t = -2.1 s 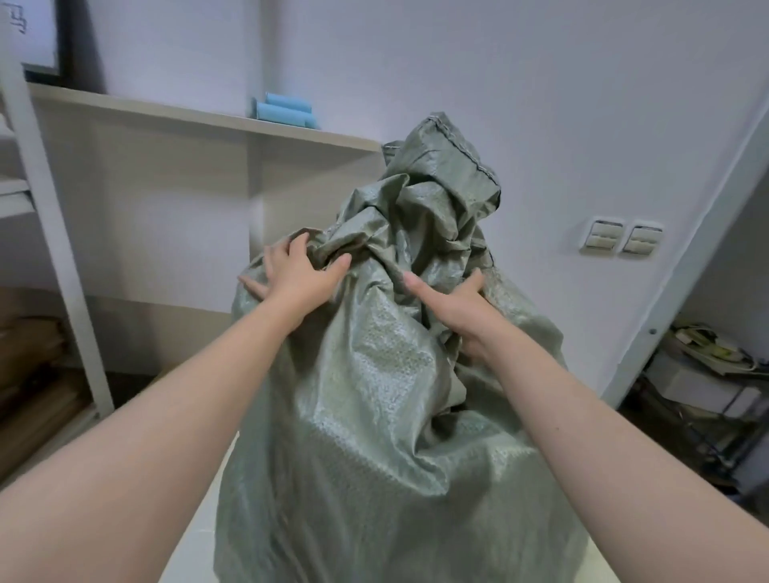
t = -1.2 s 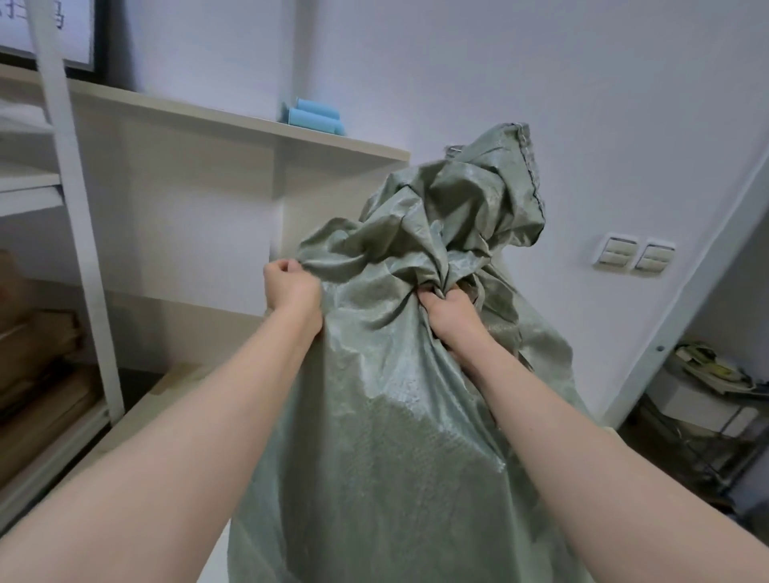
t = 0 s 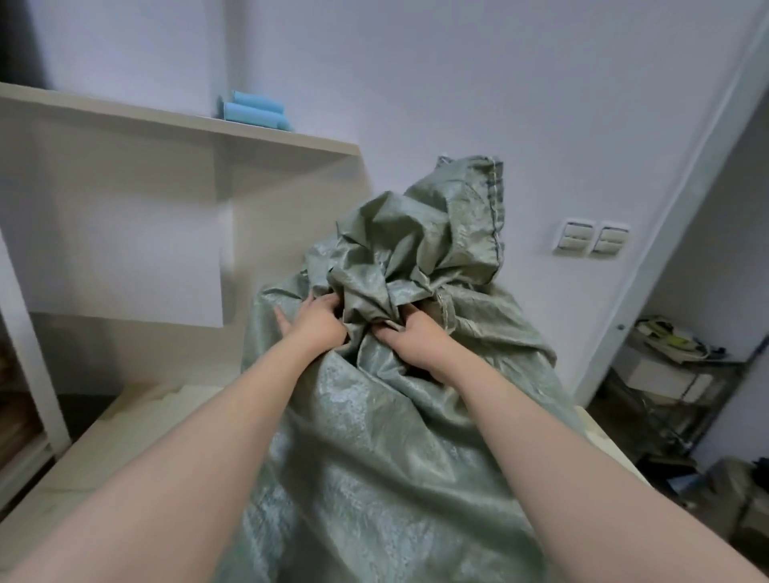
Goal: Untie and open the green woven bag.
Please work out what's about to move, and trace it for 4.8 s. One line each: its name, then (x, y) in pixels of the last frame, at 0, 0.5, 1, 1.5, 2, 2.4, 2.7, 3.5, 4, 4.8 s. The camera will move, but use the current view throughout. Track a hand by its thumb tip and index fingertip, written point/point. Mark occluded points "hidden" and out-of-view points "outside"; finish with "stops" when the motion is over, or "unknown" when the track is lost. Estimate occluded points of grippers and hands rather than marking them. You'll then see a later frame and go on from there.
green woven bag: (396, 391) (440, 427) (446, 423) (448, 422) (451, 367) (402, 385) (404, 400) (411, 420) (429, 387) (417, 402)
left hand: (347, 318)/(345, 297) (491, 292)/(419, 236) (486, 383)/(456, 296) (404, 357)/(403, 336) (387, 259)/(375, 236) (363, 314)/(353, 288) (399, 334)/(356, 292) (395, 325)/(310, 322) (363, 265)/(361, 262) (388, 295)/(335, 269)
right hand: (372, 323)/(381, 309) (503, 346)/(502, 344) (537, 378)/(566, 345) (556, 369)/(542, 365) (543, 274)/(551, 281) (486, 303)/(483, 313) (477, 346)/(484, 326) (491, 355)/(487, 352) (519, 298)/(503, 286) (495, 303)/(519, 313)

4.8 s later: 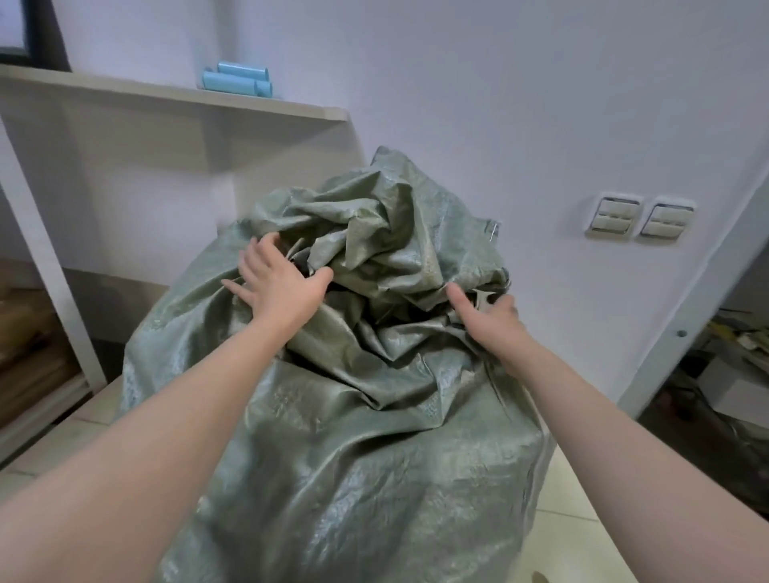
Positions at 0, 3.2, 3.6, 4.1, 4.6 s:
green woven bag: (348, 385) (356, 371) (365, 399) (339, 428) (309, 434)
left hand: (327, 268)/(274, 237) (364, 260)/(366, 245) (339, 259)/(316, 226) (257, 326)/(165, 270) (245, 299)/(217, 274)
right hand: (448, 284)/(499, 300) (439, 289)/(434, 284) (425, 181)/(442, 196) (290, 382)/(341, 275) (355, 328)/(350, 323)

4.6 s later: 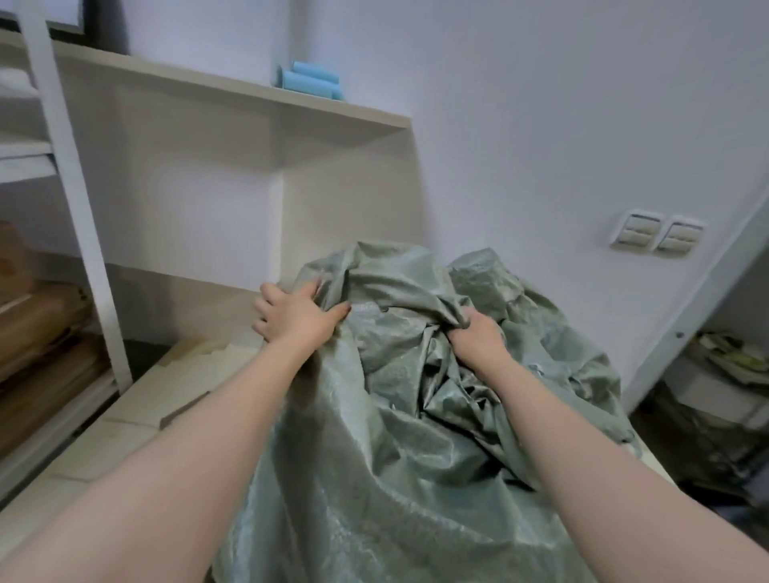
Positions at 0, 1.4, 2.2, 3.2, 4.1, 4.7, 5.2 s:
green woven bag: (415, 427) (429, 404) (458, 439) (475, 436) (433, 414) (438, 440) (456, 418)
left hand: (347, 299)/(312, 274) (388, 293)/(362, 269) (548, 267)/(498, 208) (523, 412)/(524, 382) (454, 368)/(443, 329) (481, 473)/(478, 361) (441, 342)/(440, 305)
right hand: (451, 328)/(441, 324) (411, 296)/(403, 274) (562, 307)/(563, 294) (597, 413)/(590, 407) (539, 333)/(530, 321) (553, 394)/(560, 392) (606, 265)/(599, 259)

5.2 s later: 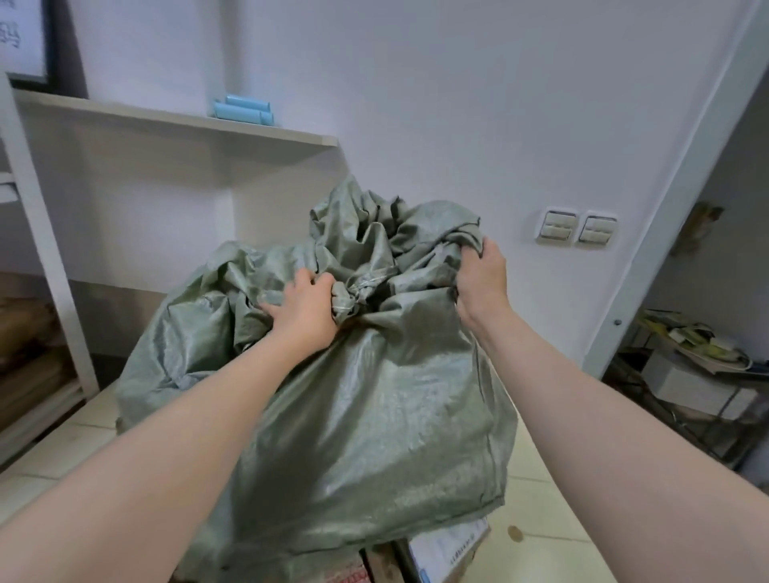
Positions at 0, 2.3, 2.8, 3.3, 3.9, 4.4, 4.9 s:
green woven bag: (342, 385) (357, 336) (349, 359) (347, 365) (344, 390) (344, 408) (371, 335)
left hand: (334, 321)/(335, 289) (331, 235)/(340, 219) (331, 274)/(329, 272) (325, 287)/(311, 277) (325, 296)/(283, 259) (272, 338)/(272, 315) (312, 219)/(310, 188)

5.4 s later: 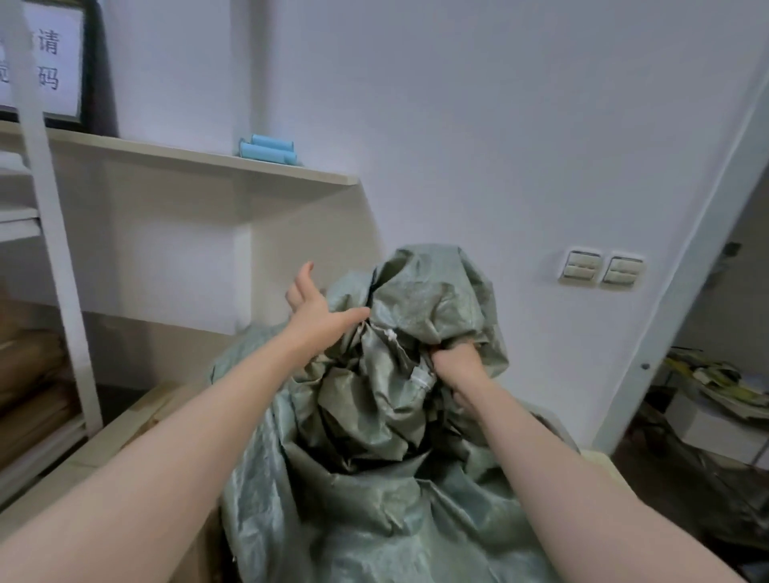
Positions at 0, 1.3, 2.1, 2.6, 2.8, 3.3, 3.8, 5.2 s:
green woven bag: (384, 433) (379, 444) (418, 399) (402, 401) (397, 403) (388, 448) (386, 475) (424, 445)
left hand: (369, 307)/(314, 261) (352, 379)/(319, 332) (352, 298)/(365, 304) (311, 306)/(324, 317) (310, 306)/(317, 316) (343, 343)/(278, 297) (355, 419)/(301, 333) (358, 305)/(351, 310)
right hand: (423, 349)/(435, 343) (424, 391)/(434, 388) (500, 307)/(495, 288) (492, 285)/(487, 271) (460, 281)/(455, 274) (433, 317)/(461, 307) (389, 458)/(411, 429) (494, 338)/(514, 306)

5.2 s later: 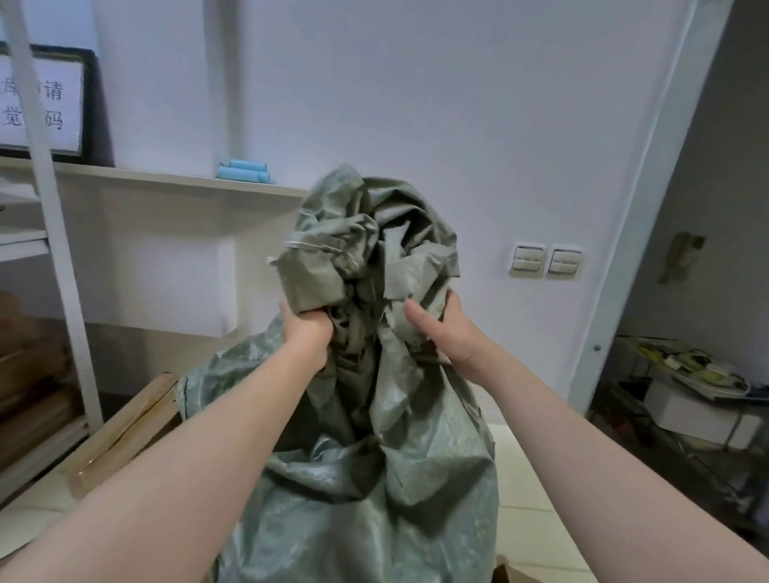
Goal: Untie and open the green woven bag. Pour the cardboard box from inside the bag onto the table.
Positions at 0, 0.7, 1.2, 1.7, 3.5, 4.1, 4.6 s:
green woven bag: (361, 397) (300, 370) (221, 402) (248, 391) (178, 360) (170, 342) (164, 327)
small brown cardboard box: hidden hidden hidden hidden (267, 463) (321, 498) (321, 498)
left hand: (306, 289)/(304, 296) (192, 271)/(216, 269) (160, 285)/(108, 268) (301, 469)/(324, 373) (175, 299)/(191, 292) unknown
right hand: (400, 303)/(433, 285) (373, 311)/(378, 303) (225, 357)/(243, 346) (327, 424)/(396, 432) (216, 387)/(252, 411) (288, 436)/(299, 371) (265, 319)/(264, 338)

